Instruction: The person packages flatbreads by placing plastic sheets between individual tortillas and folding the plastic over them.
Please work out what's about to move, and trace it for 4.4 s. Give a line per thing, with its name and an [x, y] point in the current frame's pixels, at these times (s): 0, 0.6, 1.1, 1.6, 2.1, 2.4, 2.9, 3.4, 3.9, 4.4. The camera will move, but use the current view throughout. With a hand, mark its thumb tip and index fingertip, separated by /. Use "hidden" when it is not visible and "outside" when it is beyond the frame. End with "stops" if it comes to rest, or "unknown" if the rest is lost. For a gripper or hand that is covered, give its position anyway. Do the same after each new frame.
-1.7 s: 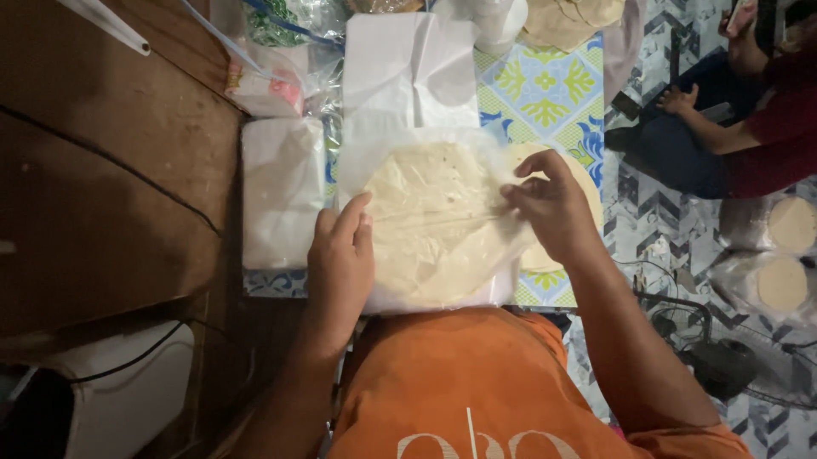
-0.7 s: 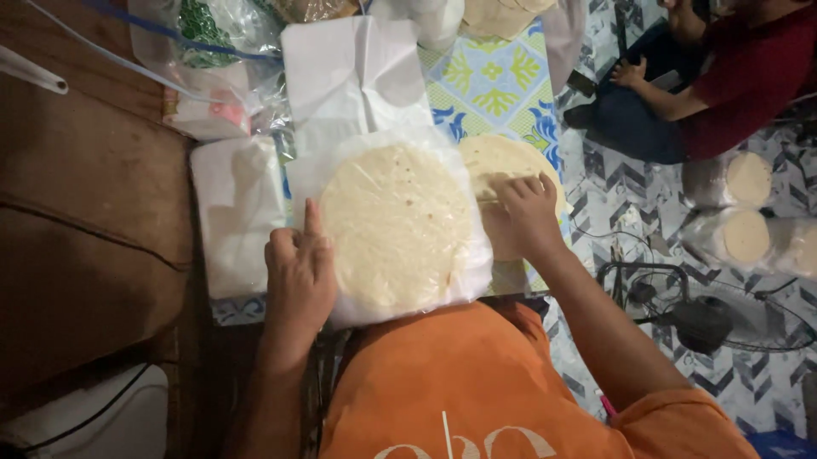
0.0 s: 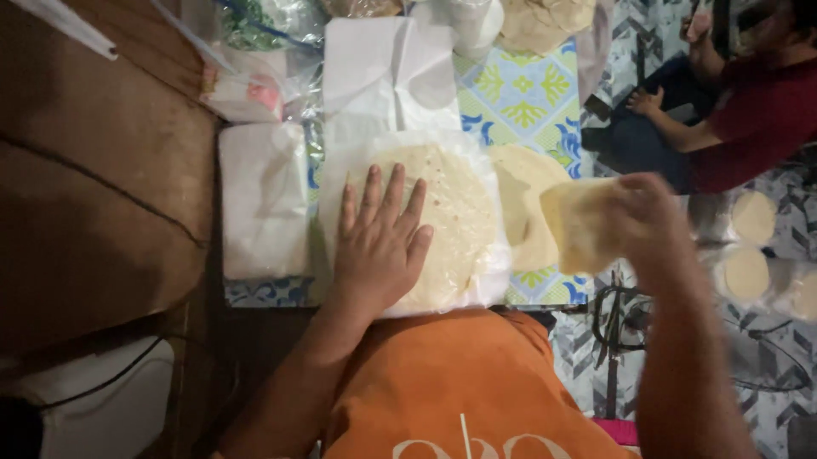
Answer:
round flour tortilla: [581, 226] [420, 227] stops
clear plastic sheet: hidden hidden [390, 112] [401, 108] [415, 118] [460, 174] [419, 195] [411, 226] [404, 230] [411, 226]
left hand: [430, 229]/[422, 179] [300, 203]/[354, 199] [368, 240]/[338, 201] [463, 248]/[451, 195] [398, 188]/[308, 89] [373, 178]/[378, 159] [347, 224]/[330, 215] [326, 236]/[332, 242] [327, 245]/[332, 250] [306, 232]/[299, 234]
right hand: [611, 210]/[611, 190] [477, 209]/[477, 164] [475, 214]/[468, 176] [438, 124]/[438, 118] [498, 55]/[496, 76] [539, 52]/[509, 96] [498, 176]/[516, 142] [471, 214]/[505, 169] [449, 234]/[442, 190] [583, 202]/[579, 188]

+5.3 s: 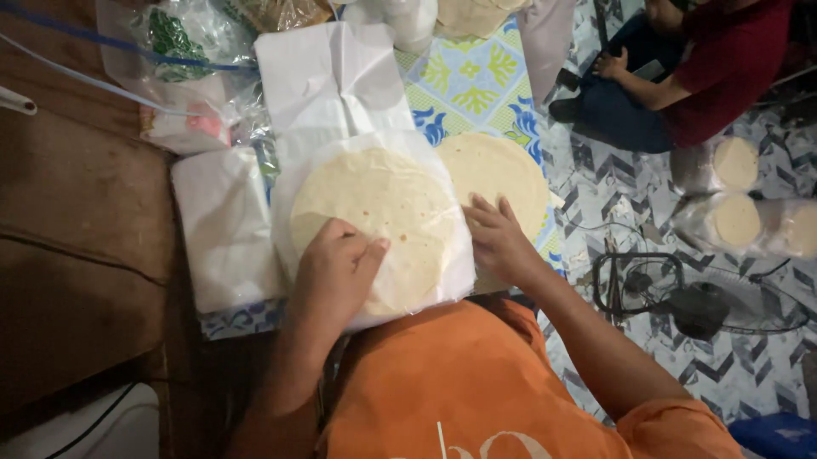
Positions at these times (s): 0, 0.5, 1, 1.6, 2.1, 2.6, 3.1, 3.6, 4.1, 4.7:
clear plastic sheet: [375, 227] [372, 232] [309, 332] [324, 332] [320, 315] [331, 310] [298, 299] hidden hidden hidden
round flour tortilla: [495, 191] [533, 168] [391, 228] [364, 236] [371, 233] [385, 228] [390, 228] [402, 231] [405, 220] [591, 243]
round flour tortilla: hidden hidden hidden hidden hidden [321, 240] [295, 256] [344, 258] [355, 244] [381, 238]
left hand: [389, 251]/[366, 266] [386, 267]/[380, 268] [264, 267]/[291, 244] [311, 275]/[309, 264] [309, 258]/[310, 257] [306, 257]/[315, 255] [268, 256]/[271, 242] [334, 247]/[334, 212] [333, 254]/[331, 212] [349, 270]/[325, 210]
right hand: [467, 252]/[457, 224] [581, 137]/[584, 137] [479, 157]/[464, 128] [374, 257]/[364, 231] [319, 263]/[325, 260] [365, 237]/[371, 237] [350, 256]/[358, 246] [344, 238]/[346, 224] [440, 238]/[443, 227] [684, 250]/[682, 226]

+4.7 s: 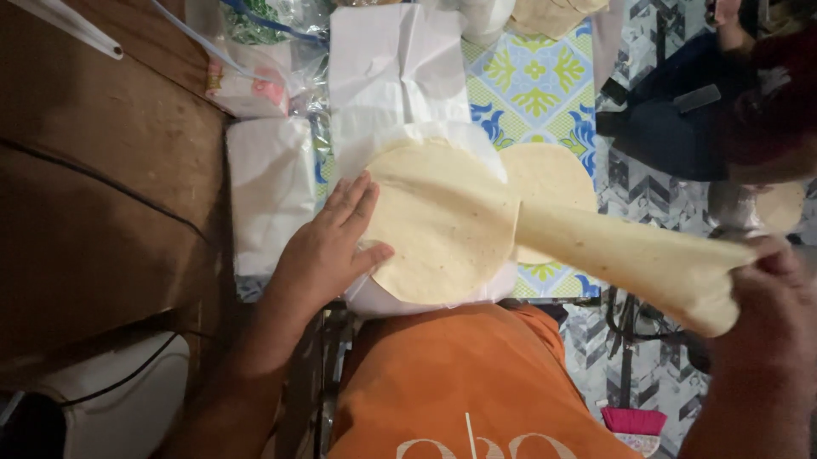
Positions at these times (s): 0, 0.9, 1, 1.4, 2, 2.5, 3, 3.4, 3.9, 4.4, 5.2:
clear plastic sheet: hidden [358, 229] [383, 235] [438, 220] [433, 215] [413, 193] [420, 219] [416, 216] [428, 224] stops
round flour tortilla: [632, 261] [543, 192] [537, 198] [539, 197] [539, 197] [539, 197] [539, 197] [539, 197] [551, 207] [550, 205] [493, 206]
left hand: [387, 252]/[373, 188] [339, 235]/[321, 155] [378, 239]/[356, 164] [424, 243]/[405, 200] [403, 251]/[371, 193] [365, 255]/[344, 194] [361, 275]/[349, 221] [405, 246]/[406, 195] [449, 319]/[444, 216] [472, 257]/[460, 202] [307, 201]/[355, 189]
right hand: [732, 283]/[734, 258] [570, 239]/[558, 228] [549, 220]/[531, 201] [524, 195]/[522, 193] [513, 243]/[523, 238] [517, 192]/[524, 177] [510, 251]/[490, 235] [508, 250]/[489, 236] [520, 229]/[549, 203] [532, 225]/[552, 221] [556, 205]/[578, 130]

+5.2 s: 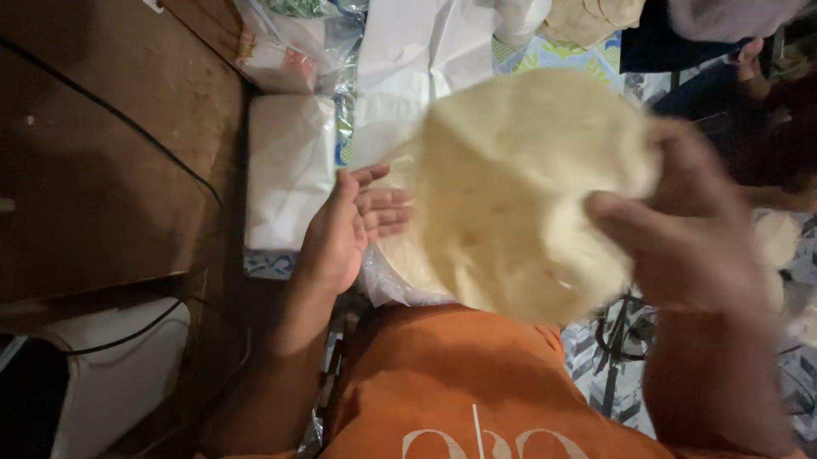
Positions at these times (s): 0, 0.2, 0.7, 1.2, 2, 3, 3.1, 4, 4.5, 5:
round flour tortilla: [530, 198] [444, 210] stops
clear plastic sheet: hidden hidden [417, 95] [425, 82] [474, 34] [456, 202] [454, 201] [484, 204] stops
left hand: [335, 172]/[382, 167] [366, 191]/[377, 173] [402, 216]/[365, 158] [492, 228]/[481, 173] [410, 156]/[345, 92] [371, 222]/[372, 229] [376, 224]/[374, 228] [388, 202]/[380, 173] [501, 243]/[496, 191] [477, 241]/[491, 194]
right hand: [594, 203]/[623, 132] [500, 210]/[512, 177] [516, 187]/[531, 162] [469, 86]/[469, 81] outside [509, 207]/[550, 156] [515, 207]/[553, 155] [575, 256]/[580, 245] [516, 255]/[523, 254] [551, 229]/[557, 212]

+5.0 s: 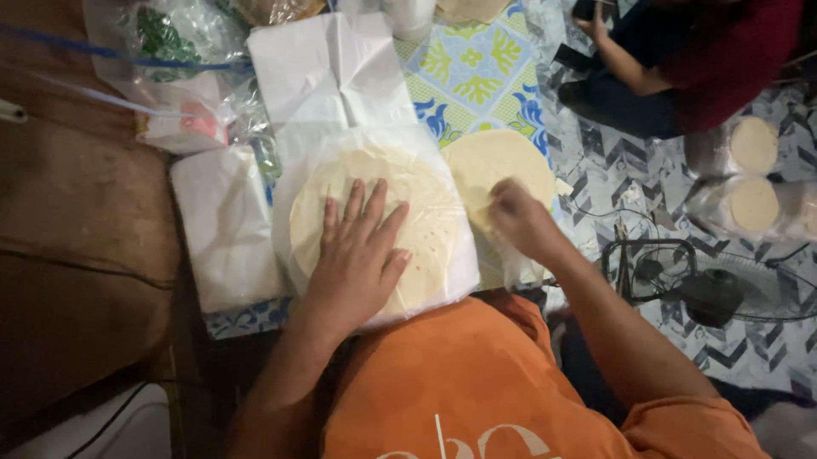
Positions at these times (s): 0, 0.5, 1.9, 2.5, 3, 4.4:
round flour tortilla: [498, 181] [487, 170] [618, 252] [364, 234] [353, 243] [364, 239]
clear plastic sheet: [521, 261] [519, 249] [719, 339] [461, 281] [497, 246] [365, 233]
left hand: [407, 254]/[406, 205] [491, 223]/[496, 220] [369, 169]/[382, 162] [298, 257]/[282, 228] [293, 261]/[256, 229] [295, 278]/[300, 250]
right hand: [493, 214]/[494, 196] [498, 203]/[496, 178] [677, 211]/[652, 187] [426, 216]/[431, 206] [547, 174]/[497, 169] [428, 196]/[434, 157]

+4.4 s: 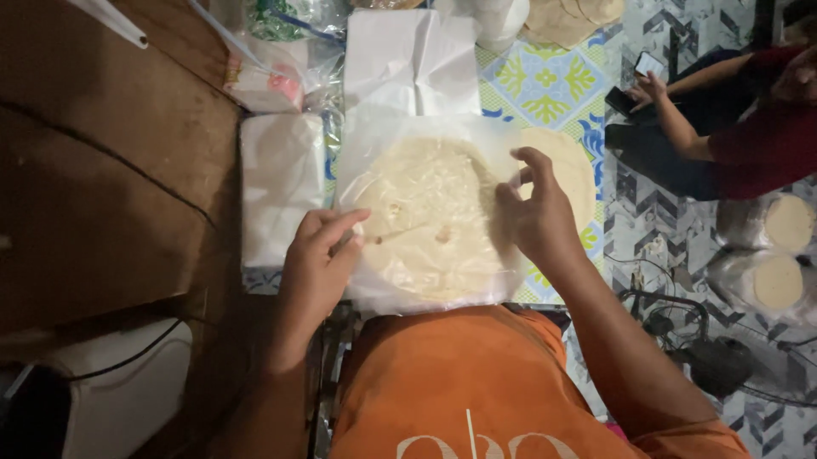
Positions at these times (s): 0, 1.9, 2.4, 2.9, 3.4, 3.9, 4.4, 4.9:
round flour tortilla: [551, 181] [443, 192] [415, 210] [414, 209] [413, 203] [407, 208] [413, 202] [418, 198]
round flour tortilla: hidden hidden hidden hidden hidden hidden [362, 196] [367, 225]
left hand: [357, 242]/[367, 216] [337, 225]/[370, 218] [373, 270]/[378, 249] [401, 278]/[390, 250] [386, 265]/[388, 248] [380, 247]/[361, 240] [391, 250]/[375, 251] [343, 212]/[332, 194]
right hand: [499, 192]/[515, 156] [433, 284]/[419, 244] [411, 285]/[403, 269] [410, 282]/[408, 271] [406, 277]/[405, 261] [406, 262]/[400, 253] [375, 212]/[379, 209] [395, 226]/[401, 229]

